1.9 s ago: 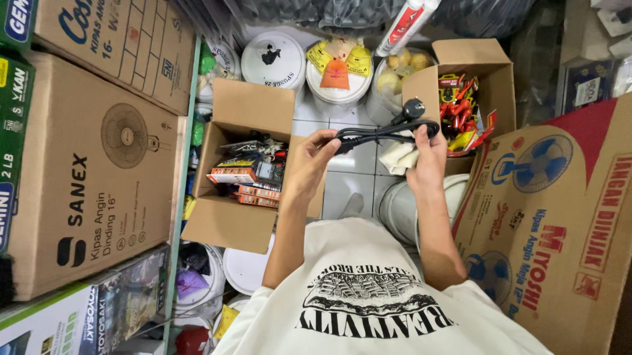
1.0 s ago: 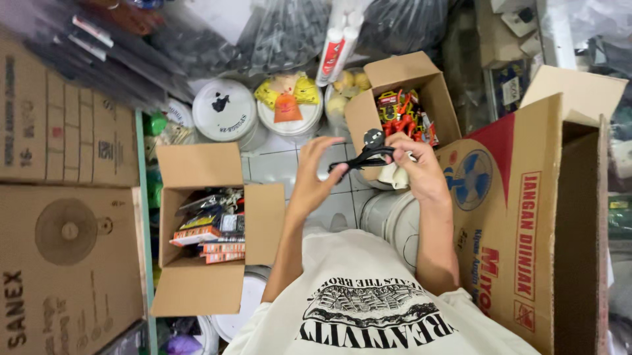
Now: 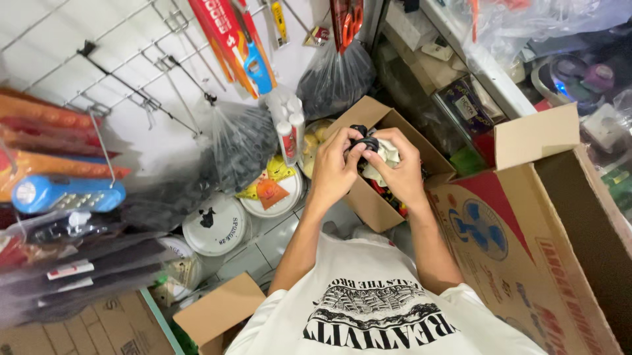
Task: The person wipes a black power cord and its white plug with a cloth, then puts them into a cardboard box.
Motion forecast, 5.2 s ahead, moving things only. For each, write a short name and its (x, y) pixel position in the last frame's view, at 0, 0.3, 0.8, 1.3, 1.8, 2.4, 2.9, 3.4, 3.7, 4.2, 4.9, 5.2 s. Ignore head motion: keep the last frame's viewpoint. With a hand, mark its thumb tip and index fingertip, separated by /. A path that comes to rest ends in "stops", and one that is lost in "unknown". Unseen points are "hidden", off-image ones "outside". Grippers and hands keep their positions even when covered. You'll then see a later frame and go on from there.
coiled black power cord: (361, 146) (381, 96) outside outside outside outside outside outside outside outside outside outside
cream-colored cloth: (381, 160) (409, 95) outside outside outside outside outside outside outside outside outside outside
left hand: (362, 144)/(358, 137) (381, 75)/(375, 71) outside outside outside outside outside outside outside outside outside outside
right hand: (366, 153)/(372, 138) (393, 89)/(403, 71) outside outside outside outside outside outside outside outside outside outside

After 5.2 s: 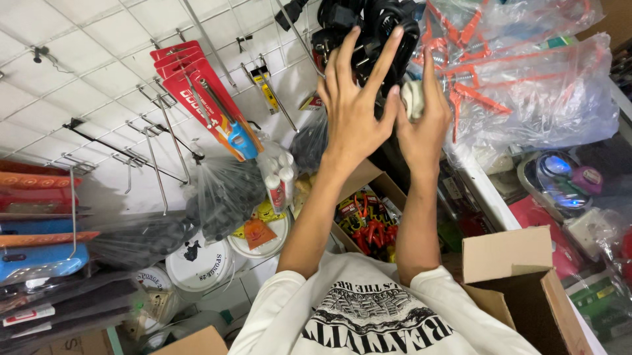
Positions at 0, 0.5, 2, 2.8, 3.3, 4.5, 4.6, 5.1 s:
coiled black power cord: (397, 54) (389, 79) hidden hidden hidden hidden hidden hidden
cream-colored cloth: (412, 99) (375, 189) outside outside outside outside outside outside
left hand: (395, 90)/(398, 41) (338, 204)/(328, 184) outside outside outside outside outside outside
right hand: (398, 93)/(430, 48) (366, 183)/(370, 168) outside outside outside outside outside outside

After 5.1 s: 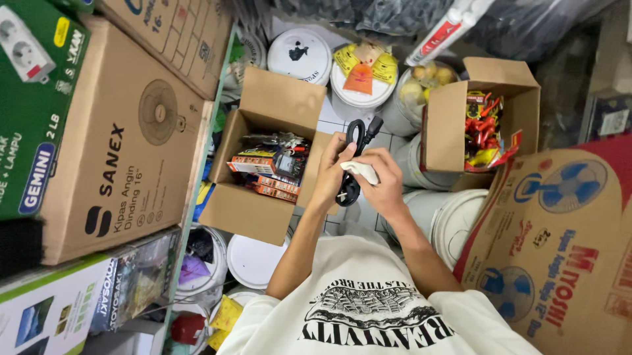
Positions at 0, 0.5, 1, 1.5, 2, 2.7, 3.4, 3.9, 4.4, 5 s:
coiled black power cord: (353, 160) (360, 169) (365, 167) (369, 162) (369, 164) (371, 162) (388, 171) (388, 179) (389, 180) (365, 180)
cream-colored cloth: (360, 172) (377, 169) (383, 173) (387, 175) (384, 172) (405, 177) (426, 141) (419, 173) (422, 183) (385, 159)
left hand: (353, 145)/(352, 150) (355, 158)/(354, 145) (361, 162)/(367, 159) (369, 173)/(363, 159) (372, 172)/(364, 171) (367, 166)/(373, 155) (386, 181)/(385, 163) (385, 190)/(376, 167) (388, 190)/(380, 170) (377, 174)/(377, 148)
right hand: (352, 169)/(357, 159) (366, 164)/(378, 151) (371, 169)/(382, 166) (375, 170)/(384, 168) (377, 167)/(383, 162) (399, 173)/(418, 163) (422, 138)/(434, 132) (414, 156)/(403, 165) (420, 171)/(411, 167) (381, 182)/(388, 162)

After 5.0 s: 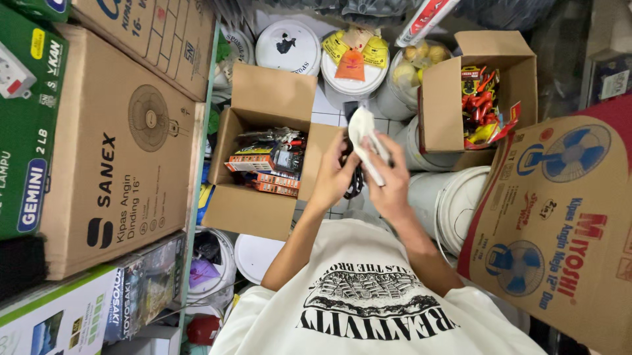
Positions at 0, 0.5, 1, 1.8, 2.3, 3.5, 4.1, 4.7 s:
coiled black power cord: (351, 163) (326, 145) (303, 139) (319, 142) (324, 154) (431, 123) (576, 3) outside
cream-colored cloth: (365, 138) (389, 142) (361, 169) (367, 151) (358, 181) (454, 163) (587, 45) outside
left hand: (362, 154)/(358, 129) (325, 135)/(320, 123) (289, 125)/(281, 118) (326, 143)/(321, 127) (328, 152)/(324, 138) (409, 112)/(422, 110) (527, 9)/outside outside
right hand: (366, 162)/(368, 141) (394, 153)/(389, 136) (380, 182)/(363, 161) (377, 173)/(375, 151) (364, 197)/(348, 184) (458, 148)/(461, 140) (591, 32)/(607, 24) outside

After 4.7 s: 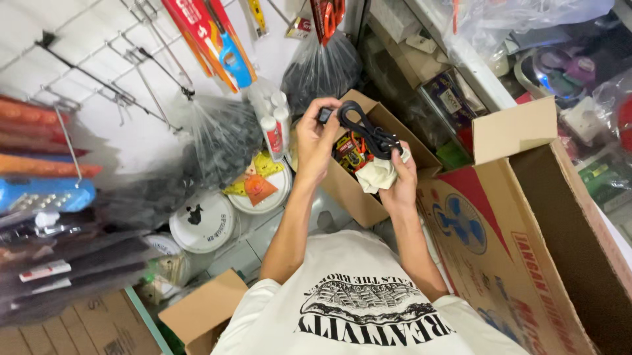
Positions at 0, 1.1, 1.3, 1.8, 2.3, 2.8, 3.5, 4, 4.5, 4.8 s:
coiled black power cord: (368, 131) outside outside outside outside outside outside outside stops
cream-colored cloth: (380, 173) outside outside outside outside outside outside outside (298, 98) (265, 185)
left hand: (341, 112)/(340, 100) outside outside outside outside outside outside outside (278, 118)/(274, 107) (256, 195)/(242, 187)
right hand: (396, 152)/(392, 143) outside outside outside outside outside outside outside (295, 85)/(293, 84) (256, 172)/(248, 170)

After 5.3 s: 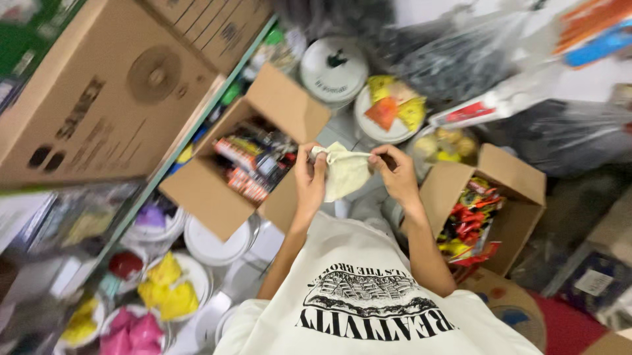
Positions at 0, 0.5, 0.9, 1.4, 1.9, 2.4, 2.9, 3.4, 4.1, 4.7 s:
cream-colored cloth: (344, 171) (271, 209) (274, 204) (311, 202) (260, 192) (289, 188) (288, 184) (287, 197) (282, 188) (306, 177)
left hand: (322, 154)/(323, 152) (239, 205)/(231, 206) (224, 193)/(229, 207) (289, 211)/(264, 191) (249, 191)/(220, 183) (254, 193)/(236, 174) (254, 201)/(250, 183) (237, 201)/(239, 204) (276, 189)/(272, 177) (231, 172)/(231, 163)
right hand: (373, 158)/(373, 159) (300, 180)/(299, 183) (310, 180)/(313, 183) (336, 186)/(342, 140) (301, 224)/(299, 185) (324, 192)/(324, 166) (327, 185)/(325, 171) (340, 177)/(337, 177) (302, 188)/(297, 170) (314, 178)/(309, 171)

